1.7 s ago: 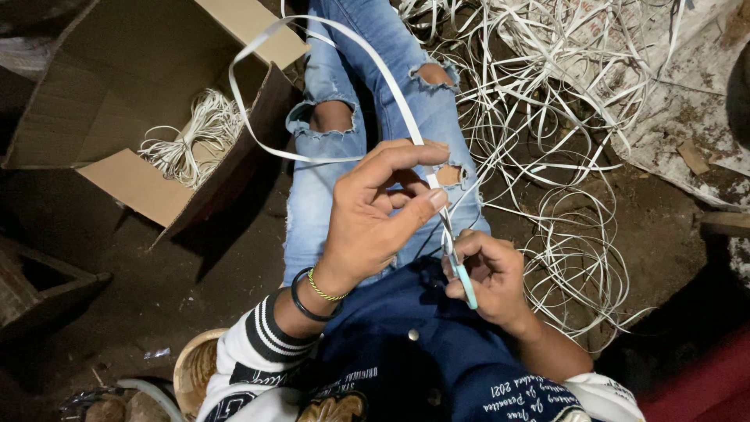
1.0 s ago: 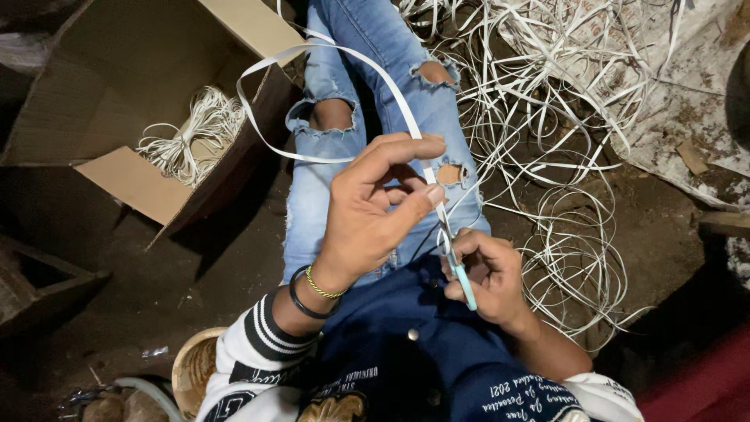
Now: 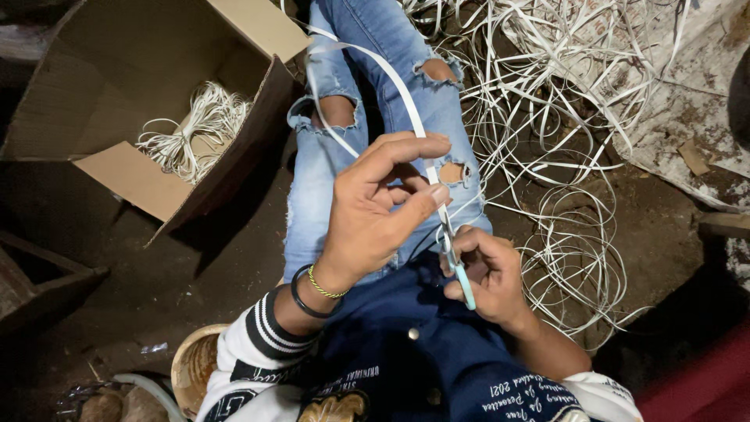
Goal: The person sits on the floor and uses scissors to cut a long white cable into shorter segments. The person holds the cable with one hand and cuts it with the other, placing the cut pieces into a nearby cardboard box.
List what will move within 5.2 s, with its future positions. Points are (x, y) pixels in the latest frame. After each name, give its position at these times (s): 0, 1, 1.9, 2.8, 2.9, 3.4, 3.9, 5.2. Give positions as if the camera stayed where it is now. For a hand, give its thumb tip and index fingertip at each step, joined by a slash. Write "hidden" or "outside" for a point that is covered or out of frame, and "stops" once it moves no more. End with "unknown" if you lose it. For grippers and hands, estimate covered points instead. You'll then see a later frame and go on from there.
left hand: (441, 196)/(442, 151) (442, 192)/(441, 147) (438, 183)/(435, 135) (437, 177)/(434, 128) (437, 178)/(434, 130) (445, 191)/(446, 147) (441, 182)/(439, 131) (446, 188)/(445, 140)

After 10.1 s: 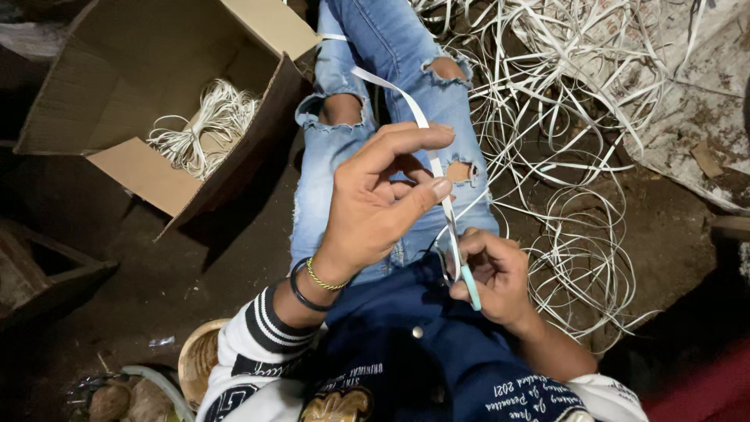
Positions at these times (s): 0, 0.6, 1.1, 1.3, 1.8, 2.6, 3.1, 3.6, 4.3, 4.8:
long flat white cable: (418, 115) (423, 121) (422, 123) (414, 108) (424, 122) (430, 127) (417, 112) (423, 117) (430, 127) (424, 127)
left hand: (444, 190)/(444, 139) (447, 196)/(447, 146) (444, 192)/(445, 144) (439, 184)/(438, 131) (447, 195)/(448, 146) (449, 197)/(453, 152) (442, 185)/(439, 134) (446, 190)/(449, 141) (449, 198)/(453, 151) (446, 198)/(448, 150)

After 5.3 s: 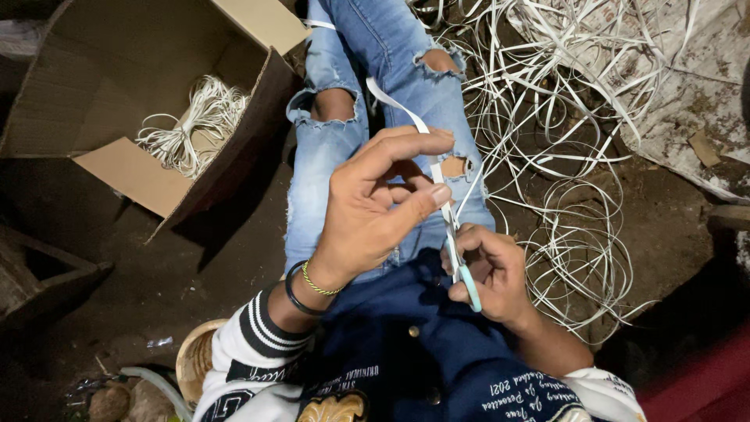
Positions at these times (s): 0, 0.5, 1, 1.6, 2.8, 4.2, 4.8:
long flat white cable: (420, 123) (412, 118) (419, 118) (424, 123) (422, 109) (424, 99) (423, 106)
left hand: (442, 196)/(443, 145) (437, 186)/(434, 134) (443, 194)/(443, 141) (446, 198)/(447, 147) (447, 187)/(446, 132) stops
right hand: (452, 296)/(452, 259) (445, 290)/(454, 262) (453, 295)/(455, 258) (452, 291)/(457, 259) (450, 286)/(458, 254) (447, 280)/(460, 254) (453, 288)/(456, 252)

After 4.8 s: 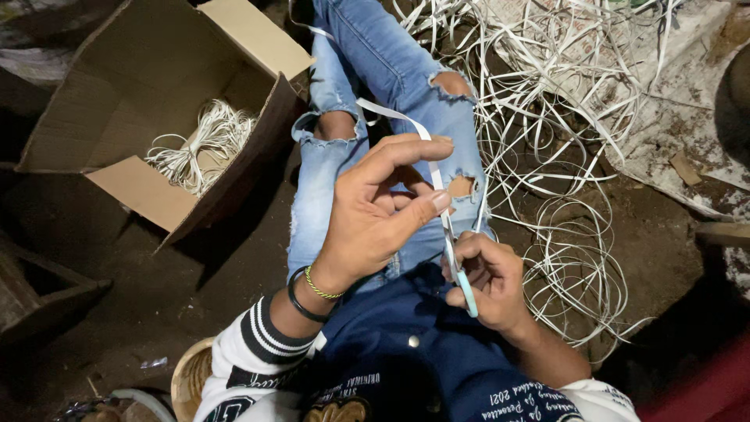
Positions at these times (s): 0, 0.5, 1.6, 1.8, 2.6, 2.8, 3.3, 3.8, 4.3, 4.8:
right hand: (450, 301)/(452, 267) (438, 289)/(453, 269) (447, 297)/(454, 268) (459, 303)/(453, 264) (445, 295)/(454, 268) (447, 297)/(453, 265) (443, 293)/(455, 266) (452, 297)/(454, 264) (444, 289)/(453, 266) (447, 292)/(452, 265)

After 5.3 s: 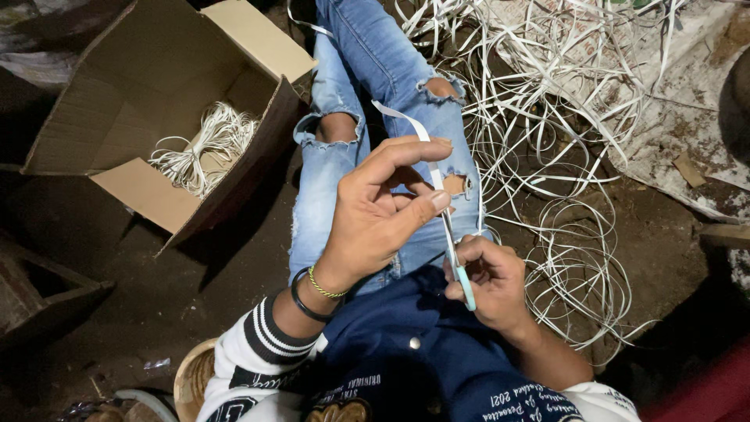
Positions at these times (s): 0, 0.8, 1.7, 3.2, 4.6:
left hand: (442, 202)/(443, 151) (440, 200)/(438, 149) (441, 201)/(441, 147) (434, 190)/(430, 139) (437, 196)/(434, 145)

